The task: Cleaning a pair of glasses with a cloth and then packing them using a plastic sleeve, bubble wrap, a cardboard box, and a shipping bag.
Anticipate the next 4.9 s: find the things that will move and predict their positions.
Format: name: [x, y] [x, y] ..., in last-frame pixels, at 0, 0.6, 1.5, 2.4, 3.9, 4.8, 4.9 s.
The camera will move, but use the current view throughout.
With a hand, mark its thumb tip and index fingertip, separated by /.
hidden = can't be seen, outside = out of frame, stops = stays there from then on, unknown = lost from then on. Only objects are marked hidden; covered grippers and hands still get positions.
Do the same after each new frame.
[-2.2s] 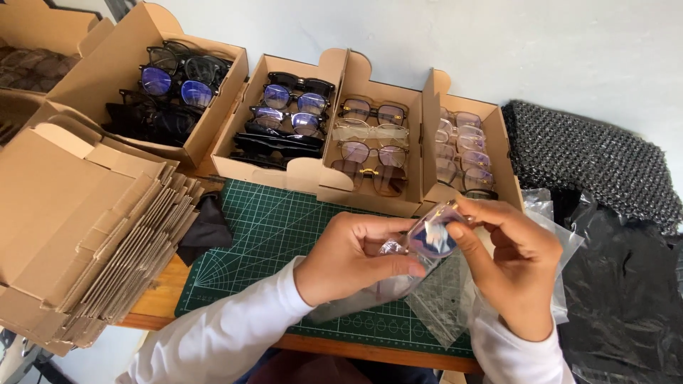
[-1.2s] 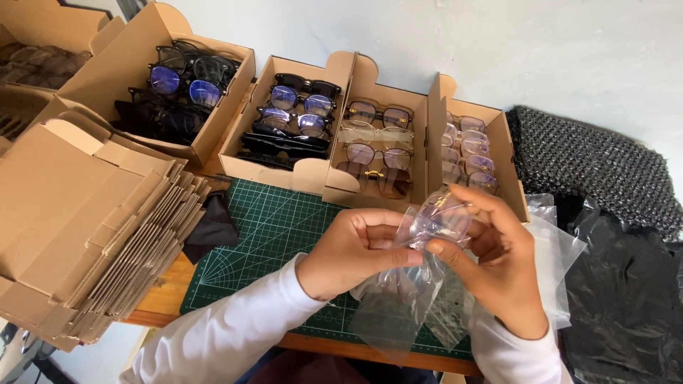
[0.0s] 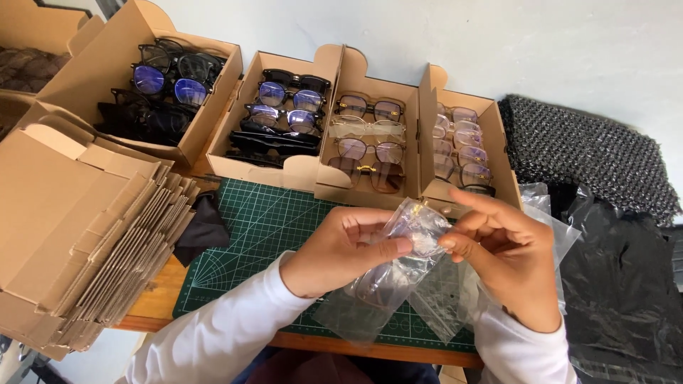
clear-framed glasses with gold hinges: [400, 256] [392, 262] [448, 268] [484, 262] [542, 279] [401, 296] [390, 294]
clear plastic sleeve: [384, 272] [384, 269] [452, 257] [486, 255] [547, 276] [402, 292] [397, 287]
white cleaning cloth: hidden hidden [389, 270] [300, 228] stops
black bubble wrap sheet: [589, 155] [589, 155] [589, 155] [589, 155] outside [386, 235] [377, 235]
left hand: [410, 247]/[421, 228] [410, 238]/[420, 230] [389, 276]/[402, 247] [510, 270]/[503, 180] [664, 118]/[602, 142] [325, 315]/[333, 290] [313, 308]/[315, 283]
right hand: [443, 240]/[453, 194] [428, 237]/[421, 237] [475, 208]/[500, 197] [524, 219]/[546, 221] [602, 258]/[614, 269] [450, 263]/[453, 263] [445, 268]/[452, 273]

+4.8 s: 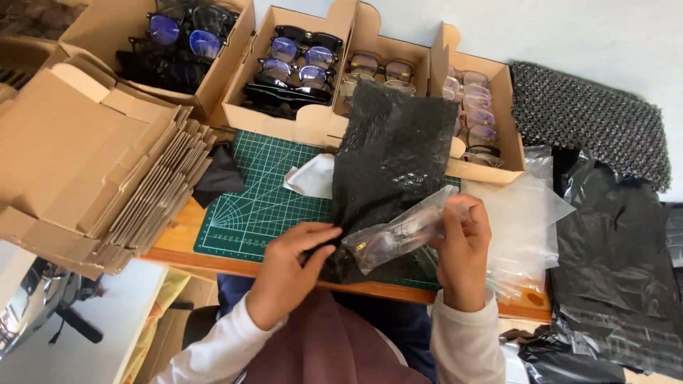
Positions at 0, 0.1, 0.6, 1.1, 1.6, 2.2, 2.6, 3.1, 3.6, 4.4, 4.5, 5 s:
clear-framed glasses with gold hinges: [400, 235] [390, 233] [356, 257] [383, 267] [386, 268] hidden hidden hidden hidden hidden hidden hidden
clear plastic sleeve: [401, 231] [397, 227] [361, 254] [385, 268] [388, 268] [370, 265] hidden hidden hidden hidden hidden hidden
black bubble wrap sheet: [390, 176] [381, 177] [381, 187] [378, 188] [378, 189] [375, 193] [371, 200] [366, 200] [364, 203] [362, 204] [362, 204] [356, 205]
left hand: [330, 246]/[338, 223] [319, 240]/[321, 217] [299, 248]/[312, 217] [349, 303]/[354, 257] [343, 300]/[363, 272] [321, 262]/[336, 252] [326, 234]/[329, 226] [331, 233]/[324, 225] [331, 266]/[335, 238] [338, 220]/[317, 195] [338, 217]/[316, 195] [323, 250]/[339, 228]
right hand: [448, 205]/[451, 205] [443, 210]/[449, 213] [415, 243]/[416, 245] [441, 268]/[439, 267] [408, 301]/[405, 267] [411, 283]/[398, 260] [404, 255]/[411, 236] [398, 244]/[403, 237] [393, 276]/[392, 241] [405, 231]/[419, 222] [404, 229]/[420, 218] [397, 260]/[390, 231]

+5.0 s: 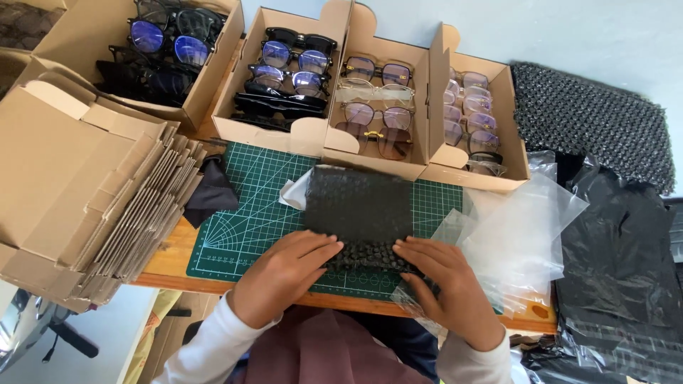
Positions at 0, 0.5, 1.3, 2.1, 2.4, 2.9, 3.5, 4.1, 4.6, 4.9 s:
white cleaning cloth: [296, 190] [296, 190] [296, 190] [299, 190] [270, 179] [235, 172] stops
black bubble wrap sheet: [360, 222] [344, 238] [332, 247] [327, 254] [291, 239] [263, 218] [303, 216] [267, 230] [282, 222] [282, 211]
small folding cardboard box: [73, 174] [73, 174] [73, 174] [73, 174] [73, 174] [73, 174] [73, 174] [73, 174] [50, 167] [124, 135]
clear plastic sleeve: [429, 272] [429, 272] [429, 272] [429, 272] [392, 255] [343, 232] [450, 238] [448, 233] stops
left hand: [325, 268]/[342, 245] [320, 250]/[305, 223] [312, 282]/[314, 249] [328, 271]/[330, 253] [294, 257]/[294, 244] [271, 239]/[266, 225] [298, 247]/[300, 226] [97, 220]/[63, 204] [38, 228]/[22, 208] [79, 244]/[61, 243]
right hand: [403, 277]/[395, 248] [394, 254]/[395, 234] [390, 274]/[379, 244] [334, 215]/[336, 212] [293, 186]/[283, 180] [355, 251]/[343, 221] [477, 270]/[471, 253] [324, 254]/[310, 223] [314, 260]/[297, 233] [311, 249]/[290, 213]

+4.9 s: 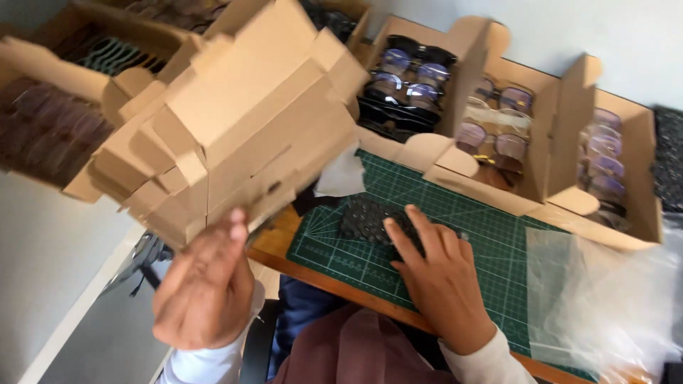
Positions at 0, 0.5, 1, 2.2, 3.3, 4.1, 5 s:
black bubble wrap sheet: [395, 224] [420, 249] hidden [512, 325] stops
small folding cardboard box: [261, 123] [296, 136] [443, 224] [419, 241] [411, 252] [409, 249] [404, 253]
left hand: [245, 222]/[239, 220] [290, 263]/[278, 255] [376, 331]/[390, 309] [354, 306]/[372, 222] [345, 282]/[364, 244] [338, 287]/[362, 231] [361, 295]/[372, 229]
right hand: [400, 262]/[391, 224] [437, 281]/[424, 249] [488, 308]/[490, 285] [513, 266]/[489, 247] [467, 301]/[449, 277] [478, 337]/[466, 269] [454, 311]/[478, 293]

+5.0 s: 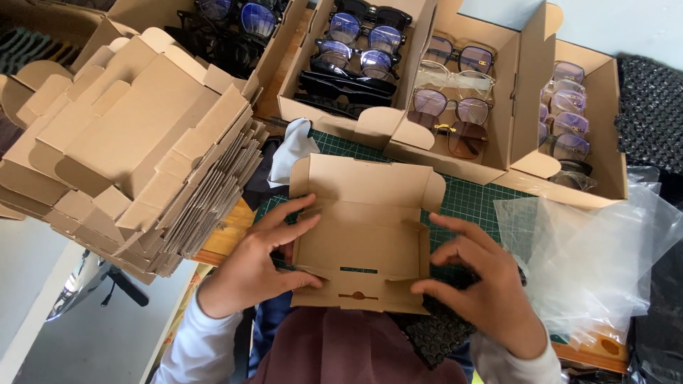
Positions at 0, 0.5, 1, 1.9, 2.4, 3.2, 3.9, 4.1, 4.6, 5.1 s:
black bubble wrap sheet: [454, 322] [454, 322] [454, 322] [478, 311] [372, 257] [372, 259] [378, 260] [384, 257] [387, 273] hidden
small folding cardboard box: [365, 235] [364, 220] [370, 211] [379, 212] [392, 225] [391, 230] [392, 241] [394, 244] stops
left hand: [320, 285]/[323, 216] [308, 269]/[327, 228] [345, 278]/[344, 248] [354, 260]/[352, 258] [368, 277]/[356, 262] [366, 284]/[366, 239] [362, 285]/[342, 216] [361, 278]/[345, 220] [360, 274]/[341, 218] [355, 272]/[341, 236]
right hand: [414, 292]/[437, 271] [416, 264]/[423, 261] [396, 271]/[408, 265] [493, 321]/[482, 284] [382, 262]/[381, 232] [421, 261]/[409, 243] [423, 253]/[458, 239] [428, 252]/[478, 240] [446, 274]/[455, 248] [392, 275]/[393, 263]

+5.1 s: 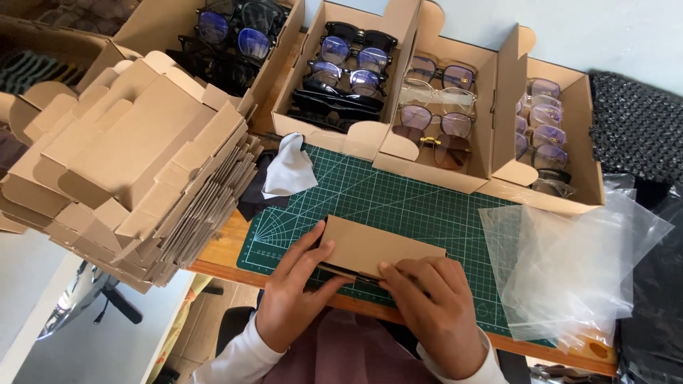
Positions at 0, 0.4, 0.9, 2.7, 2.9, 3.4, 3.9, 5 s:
small folding cardboard box: [382, 253] [376, 254] [488, 285] outside outside outside [512, 328] [471, 303]
black plastic shipping bag: [656, 293] [656, 293] [656, 293] hidden [534, 141] [401, 241] [368, 244] [342, 223]
left hand: [348, 279]/[333, 244] [350, 276]/[336, 245] [450, 293]/[459, 230] unknown
right hand: [382, 280]/[383, 268] [383, 295]/[384, 263] [500, 347]/[513, 311] outside outside outside [490, 368]/[520, 339] [471, 355]/[496, 329]

